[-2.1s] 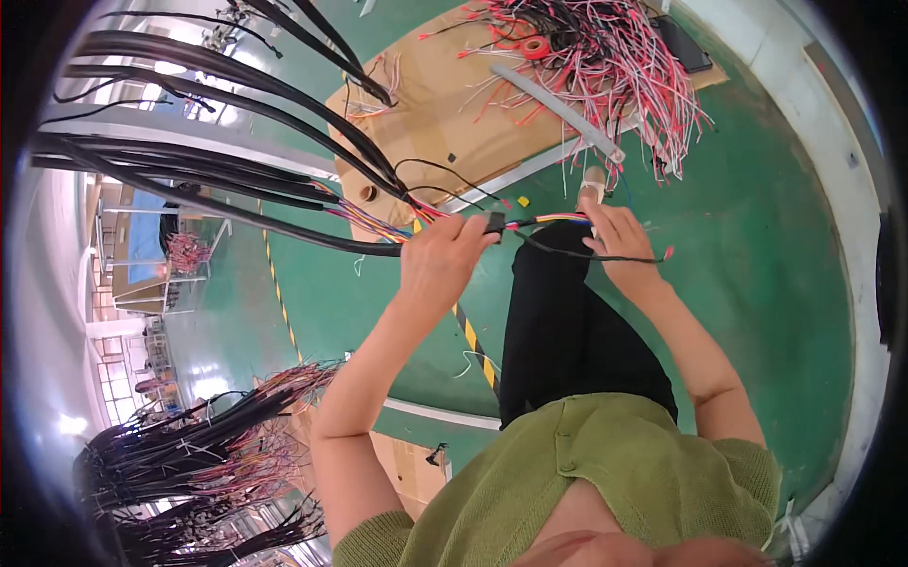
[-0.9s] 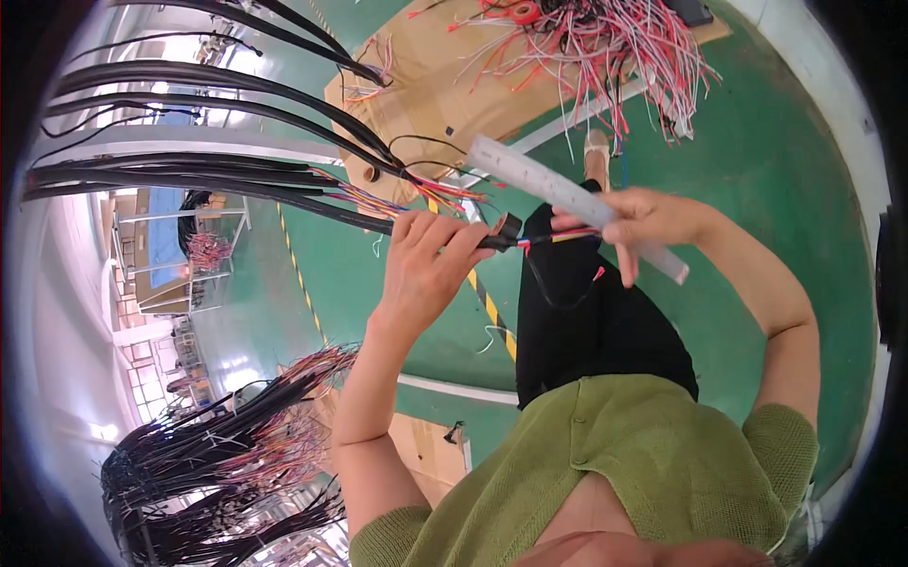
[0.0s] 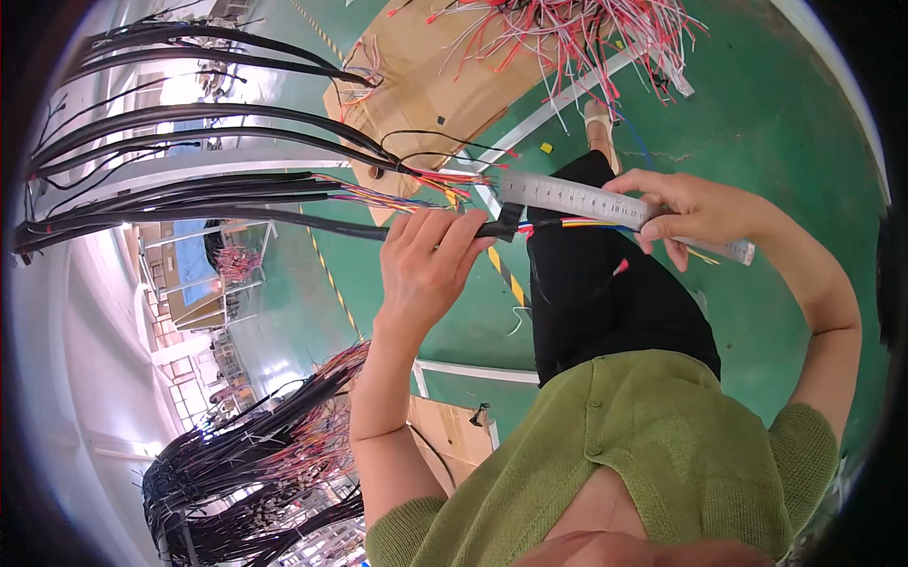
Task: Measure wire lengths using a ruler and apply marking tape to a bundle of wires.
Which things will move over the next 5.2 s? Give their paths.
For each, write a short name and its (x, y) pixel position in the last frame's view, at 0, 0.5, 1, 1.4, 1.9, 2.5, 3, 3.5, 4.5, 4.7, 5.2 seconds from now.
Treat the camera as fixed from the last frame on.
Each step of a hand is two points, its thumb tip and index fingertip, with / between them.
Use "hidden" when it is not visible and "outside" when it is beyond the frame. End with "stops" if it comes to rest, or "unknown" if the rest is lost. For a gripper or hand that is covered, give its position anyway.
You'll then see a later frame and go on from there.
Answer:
steel ruler: (624, 211) (620, 223) (621, 221) (620, 212) (525, 19) (542, 31) stops
black tape roll: (509, 215) (506, 239) (510, 249) (512, 245) (502, 208) (499, 191) (487, 191) (485, 186) (504, 189) (515, 198) (502, 157)
black-sleeved bundle of colored wires: (372, 232) (374, 236) (377, 243) (377, 242) (373, 234) (367, 243) (376, 239) (378, 241) (367, 248) (379, 249) (382, 255)
left hand: (489, 239)/(482, 219) (486, 249)/(477, 233) (488, 255)/(478, 240) (490, 249)/(479, 237) (485, 226)/(473, 216) (467, 202)/(459, 203) (485, 207)/(469, 201) (459, 184)/(457, 228) (489, 224)/(480, 195) (488, 199)/(477, 185) (493, 201)/(485, 194)
right hand: (648, 228)/(612, 204) (643, 215)/(612, 210) (643, 213)/(615, 212) (641, 206)/(616, 206) (557, 19)/(525, 4) (493, 225)/(480, 165) (513, 222)/(494, 220) (489, 224)/(479, 160) (506, 213)/(497, 168) (513, 211)/(504, 181) (502, 171)/(501, 124)

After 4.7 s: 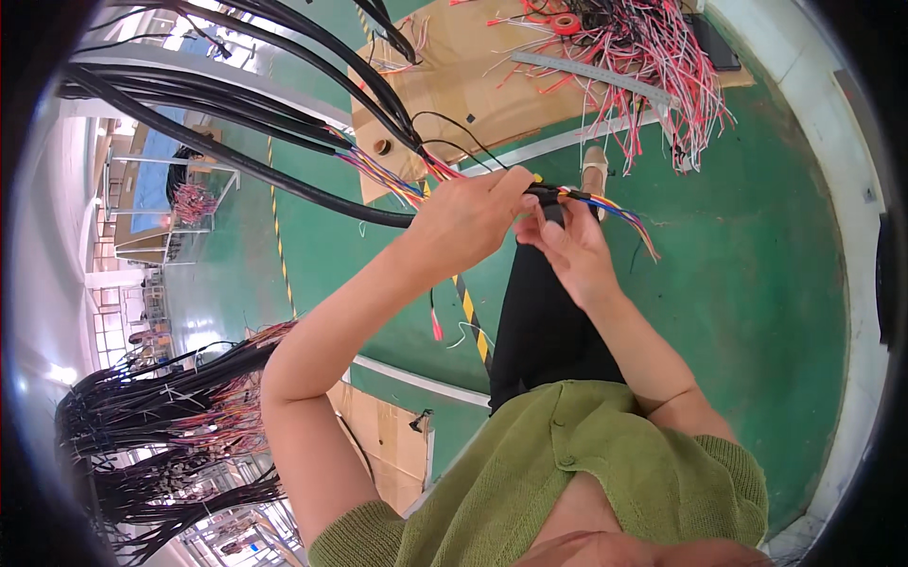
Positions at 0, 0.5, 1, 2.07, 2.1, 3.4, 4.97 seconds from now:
black tape roll: (549, 211) (551, 170) (560, 199) (565, 204) (565, 208) (555, 223) hidden
black-sleeved bundle of colored wires: (397, 220) (399, 226) (395, 215) (411, 200) (412, 198) (415, 185) (427, 220)
left hand: (526, 204)/(520, 187) (535, 207)/(524, 198) (531, 198)/(518, 197) (544, 204)/(537, 195) (542, 203)/(535, 191) (513, 206)/(525, 189) (552, 211)/(532, 217)
right hand: (548, 222)/(540, 193) (554, 182)/(554, 140) (550, 218)/(544, 178) (547, 229)/(542, 189) (549, 234)/(542, 197) (560, 244)/(534, 212) (552, 241)/(558, 161)

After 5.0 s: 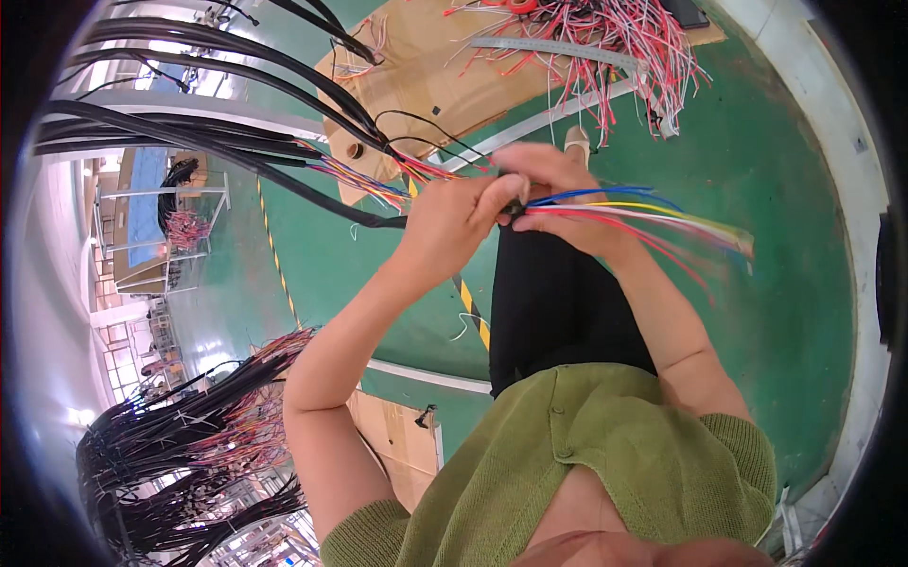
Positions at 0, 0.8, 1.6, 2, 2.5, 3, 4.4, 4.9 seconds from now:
black tape roll: hidden (530, 194) (544, 218) (523, 231) (514, 201) hidden hidden (499, 43)
black-sleeved bundle of colored wires: (390, 221) (395, 211) (413, 199) (410, 215) (413, 220) (406, 224) (377, 201) (445, 151)
left hand: (515, 195)/(498, 204) (512, 214)/(510, 195) (519, 229)/(534, 187) (536, 245)/(521, 201) (534, 213)/(522, 170) (534, 189)/(523, 173) (493, 183)/(488, 196) (467, 195)/(482, 186)
right hand: (519, 226)/(514, 144) (526, 219)/(523, 175) (556, 211)/(535, 207) (547, 190)/(538, 219) (546, 190)/(544, 218) (547, 207)/(557, 223) (490, 74)/(485, 56) (522, 208)/(521, 211)

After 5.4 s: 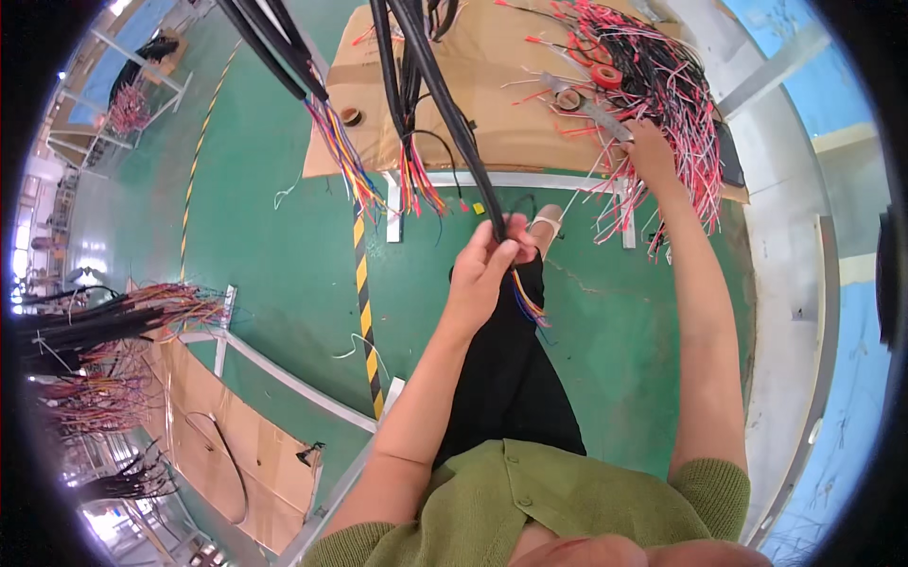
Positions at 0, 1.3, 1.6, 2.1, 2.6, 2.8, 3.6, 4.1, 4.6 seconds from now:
steel ruler: (602, 116) (554, 323) (558, 325) (567, 307) (603, 206) (616, 161) stops
black-sleeved bundle of colored wires: (480, 177) (470, 225) (469, 227) (458, 220) (465, 213) (463, 232) (485, 212) (461, 218) (430, 173)
left hand: (501, 233)/(512, 228) (470, 238)/(497, 229) (467, 241)/(495, 234) (456, 238)/(484, 233) (452, 229)/(486, 220) (412, 161)/(429, 155) (392, 103)/(431, 127) (390, 115)/(416, 149) (421, 125)/(449, 158)
right hand: (624, 142)/(625, 127) (569, 366)/(563, 335) (567, 365)/(561, 335) (579, 350)/(574, 324) (546, 240)/(532, 231) (499, 290)/(481, 294) (514, 279)/(500, 283) (502, 256)/(471, 284) (482, 280)/(499, 288)

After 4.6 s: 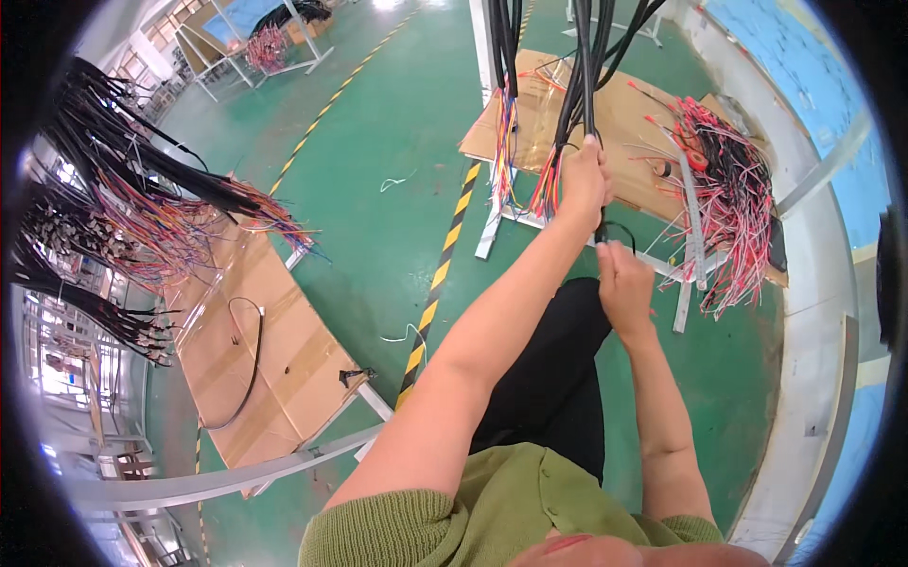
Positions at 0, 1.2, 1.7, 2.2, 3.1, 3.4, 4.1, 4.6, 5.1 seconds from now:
steel ruler: (694, 210) (694, 210) (694, 210) (694, 210) (694, 210) (698, 206) (661, 327) (633, 323) (624, 320)
black-sleeved bundle of colored wires: (593, 163) (603, 206) (615, 220) (623, 237) (613, 226) (626, 229) (637, 242) (583, 238) (601, 250)
left hand: (595, 134)/(604, 161) (587, 136)/(596, 150) (584, 223)/(597, 241) (633, 245)/(623, 244) (598, 201)/(628, 219) (623, 218)/(649, 235) (630, 212)/(660, 222) (588, 219)/(601, 222) (583, 218)/(624, 224)
right hand: (604, 245)/(610, 261) (619, 241)/(610, 266) (641, 254)/(607, 264) (629, 277)/(618, 294) (699, 241)/(704, 239) (704, 240)/(712, 225) (660, 397)/(665, 374) (634, 391)/(634, 375) (623, 385)/(625, 372)

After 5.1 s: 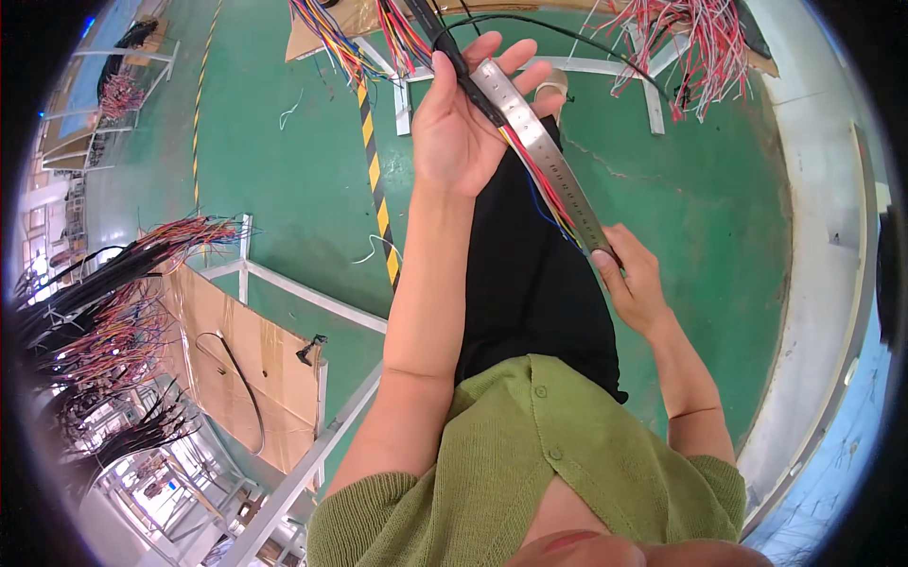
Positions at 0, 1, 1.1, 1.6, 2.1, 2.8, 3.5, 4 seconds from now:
steel ruler: (555, 170) (555, 169) (556, 161) (588, 94) (618, 107) (576, 165) (637, 115) outside
black-sleeved bundle of colored wires: (472, 88) (472, 87) (474, 84) (486, 70) (503, 54) (494, 71) (451, 65) (475, 60)
left hand: (423, 59)/(487, 37) (426, 53)/(475, 47) (436, 54)/(486, 41) (449, 50)/(491, 20) (452, 5)/outside outside (428, 15)/(460, 5) (481, 79)/(504, 57)
right hand: (594, 253)/(591, 231) (591, 239)/(587, 222) (591, 232)/(586, 218) (572, 148)/(587, 127) (613, 141)/(612, 118) (618, 247)/(607, 213) (652, 164)/(649, 142) (555, 63)/(547, 58)

